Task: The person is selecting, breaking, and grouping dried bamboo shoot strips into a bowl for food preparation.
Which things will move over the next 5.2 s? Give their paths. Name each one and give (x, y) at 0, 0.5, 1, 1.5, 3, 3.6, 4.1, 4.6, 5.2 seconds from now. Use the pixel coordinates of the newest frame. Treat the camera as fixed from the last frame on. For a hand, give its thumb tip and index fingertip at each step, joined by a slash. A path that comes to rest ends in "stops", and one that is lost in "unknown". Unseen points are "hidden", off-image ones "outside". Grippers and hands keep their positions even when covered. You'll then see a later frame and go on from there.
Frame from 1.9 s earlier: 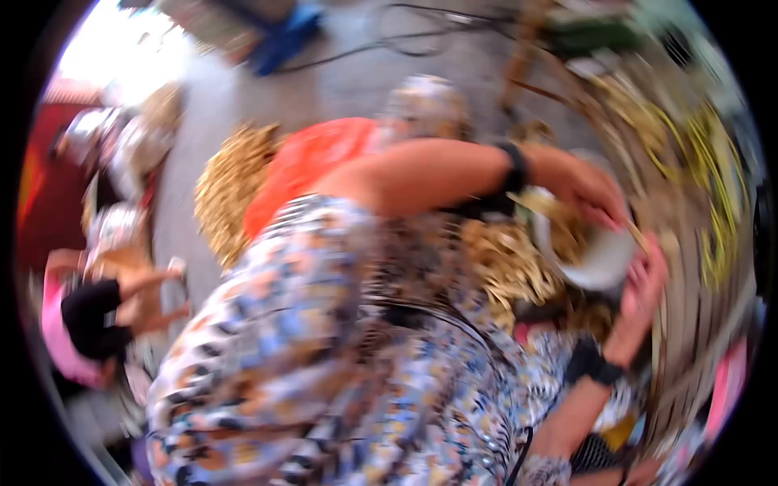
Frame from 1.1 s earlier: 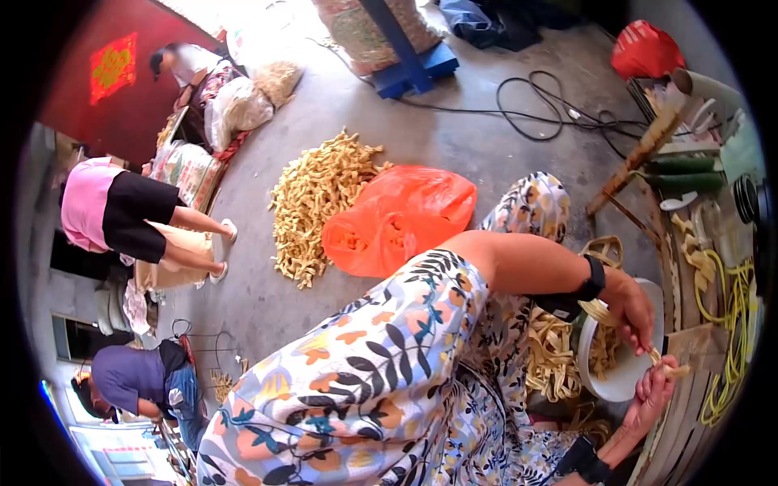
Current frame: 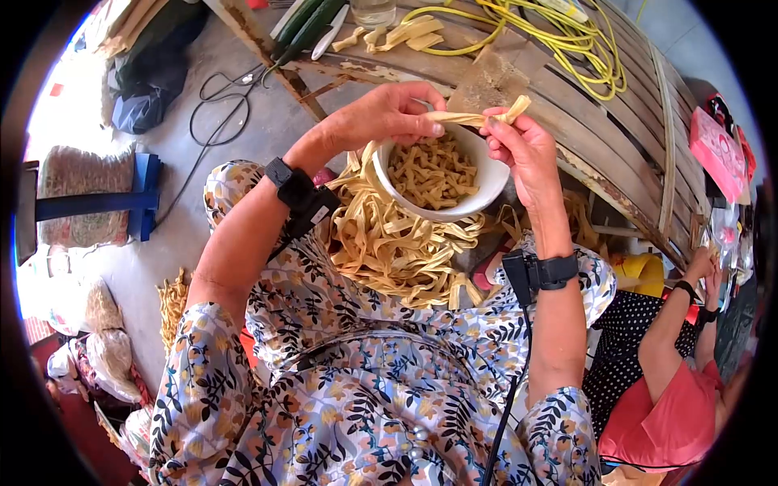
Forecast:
pale yellow bamboo shoot strip: (456, 118) (514, 62) (515, 55) (484, 47) (466, 158) (487, 143) (478, 139) (490, 141) (482, 148)
left hand: (445, 122)/(444, 131) (493, 54)/(486, 59) (496, 47)/(491, 48) (474, 49)/(474, 58) (457, 125)/(452, 128) (476, 138)/(487, 152) (482, 152)/(455, 157) (468, 139)/(468, 163) (454, 145)/(439, 163)
right hand: (494, 121)/(487, 114) (544, 71)/(541, 67) (542, 68)/(541, 66) (550, 95)/(547, 96) (467, 183)/(441, 189) (477, 143)/(488, 119) (472, 153)/(477, 146) (526, 131)/(522, 125) (473, 151)/(471, 140)

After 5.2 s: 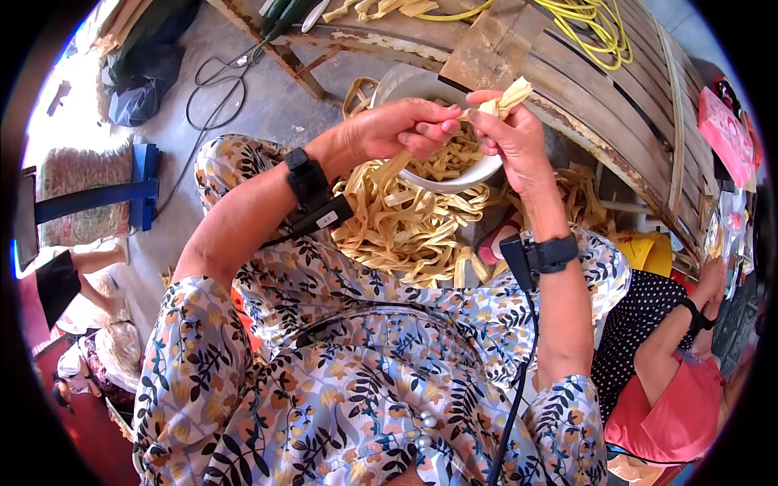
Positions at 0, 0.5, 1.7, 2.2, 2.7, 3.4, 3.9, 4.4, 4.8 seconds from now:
pale yellow bamboo shoot strip: (484, 111) (477, 112) (455, 69) (444, 69) (433, 71) (468, 103) (463, 93) (459, 82) (451, 81)
left hand: (454, 108)/(439, 126) (454, 109)/(456, 133) (434, 45)/(452, 56) (445, 71)/(447, 77) (444, 68)/(440, 70) (451, 95)/(460, 86) (444, 89)/(436, 73) (447, 89)/(443, 77) (441, 125)/(441, 120)
right hand: (475, 114)/(472, 103) (501, 101)/(497, 104) (470, 91)/(471, 78) (448, 104)/(447, 89) (438, 109)/(436, 94) (482, 83)/(469, 91) (469, 73)/(463, 81) (476, 86)/(459, 75) (468, 89)/(459, 96)

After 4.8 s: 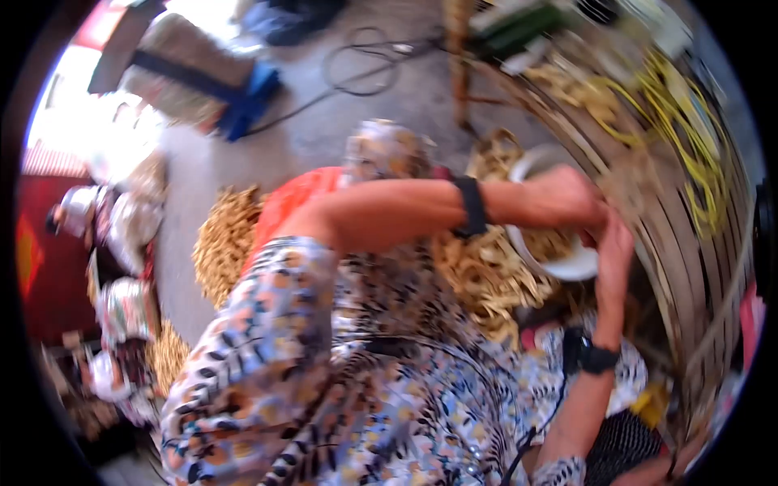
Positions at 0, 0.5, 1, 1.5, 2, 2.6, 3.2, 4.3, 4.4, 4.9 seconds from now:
pale yellow bamboo shoot strip: (612, 204) (612, 203) (606, 204) (606, 202) (597, 211) (601, 216) (628, 205) (670, 180) (669, 174) (668, 168)
left hand: (583, 229)/(584, 225) (608, 162)/(572, 173) (609, 193)/(603, 203) (609, 199)/(605, 209) (606, 200)/(601, 202) (605, 202)/(602, 203) (624, 179)/(623, 188) (665, 156)/(663, 157) (665, 153)/(663, 153) (666, 146)/(664, 145)
right hand: (612, 210)/(599, 209) (636, 218)/(617, 220) (617, 219)/(605, 222) (603, 221)/(598, 217) (598, 229)/(597, 225) (603, 238)/(601, 237) (634, 234)/(639, 218) (683, 198)/(682, 194) (683, 194)/(682, 190) (681, 188)/(680, 184)

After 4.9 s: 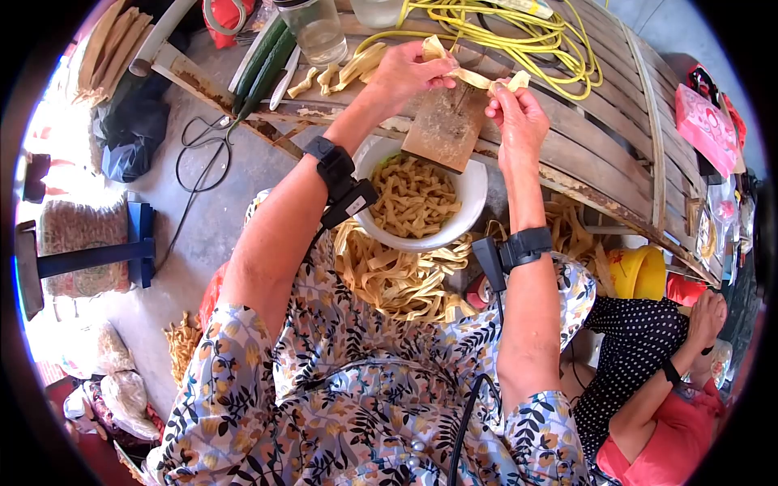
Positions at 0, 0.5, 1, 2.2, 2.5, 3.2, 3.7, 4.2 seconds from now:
pale yellow bamboo shoot strip: (472, 79) (473, 81) (472, 101) (470, 75) (438, 84) hidden hidden hidden
long pale yellow bamboo shoot strip: hidden hidden hidden hidden hidden hidden (380, 264) (438, 260)
left hand: (453, 61)/(453, 61) (453, 64)/(458, 64) (447, 87)/(453, 86) (454, 64)/(456, 62) (430, 63)/(441, 76) (392, 181)/(388, 185) (393, 191)/(389, 195) (423, 244)/(443, 237)
right hand: (499, 85)/(497, 83) (502, 89)/(498, 84) (498, 104)/(498, 98) (493, 83)/(493, 80) (494, 104)/(490, 105) (450, 270)/(458, 267) (375, 278)/(386, 282) (506, 160)/(450, 185)

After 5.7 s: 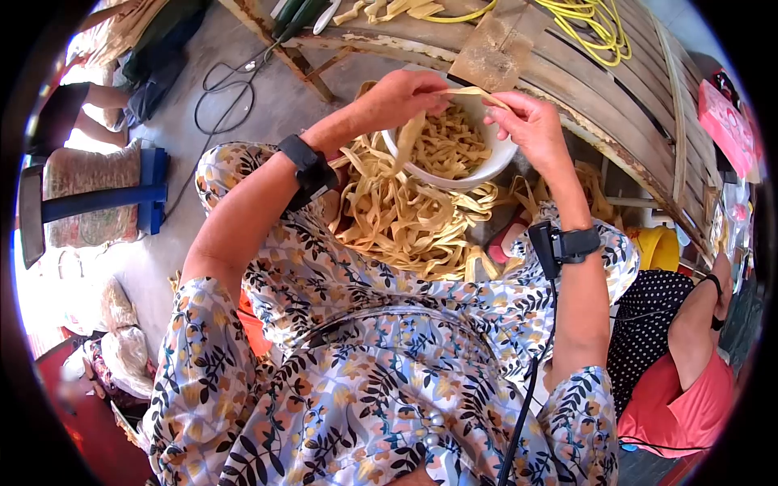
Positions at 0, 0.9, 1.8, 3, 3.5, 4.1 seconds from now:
long pale yellow bamboo shoot strip: (459, 92) (496, 103) (492, 97) (508, 86) (494, 104) (495, 95)
left hand: (445, 98)/(451, 96) (472, 87)/(482, 107) (482, 75)/(486, 85) (488, 79)/(490, 101) (485, 112)/(486, 122) (493, 100)/(497, 116)
right hand: (490, 112)/(483, 100) (469, 118)/(454, 101) (479, 94)/(476, 104) (546, 76)/(539, 68) (519, 87)/(510, 91) (511, 83)/(502, 88)

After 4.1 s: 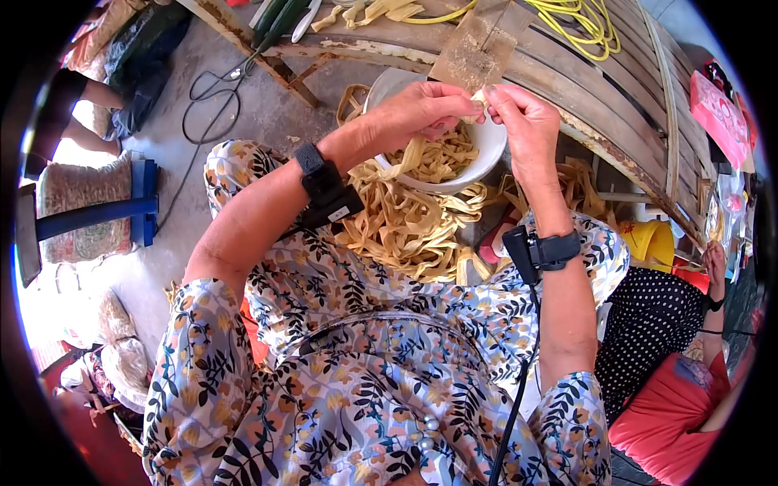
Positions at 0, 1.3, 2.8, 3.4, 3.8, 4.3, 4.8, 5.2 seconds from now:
long pale yellow bamboo shoot strip: (477, 102) (476, 93) outside (469, 56) (477, 116) (491, 104) (485, 95) (507, 96)
left hand: (475, 107)/(479, 123) (457, 94)/(458, 114) (443, 1)/(440, 9) (478, 130)/(490, 118) (455, 101)/(458, 108) (488, 109)/(499, 130) (486, 107)/(469, 111) (477, 91)/(482, 118)
right hand: (493, 89)/(484, 94) (493, 92)/(491, 87) (533, 46)/(527, 46) (484, 95)/(476, 105) (491, 134)/(452, 137) (477, 104)/(484, 75) (481, 112)/(485, 103) (540, 84)/(537, 71)

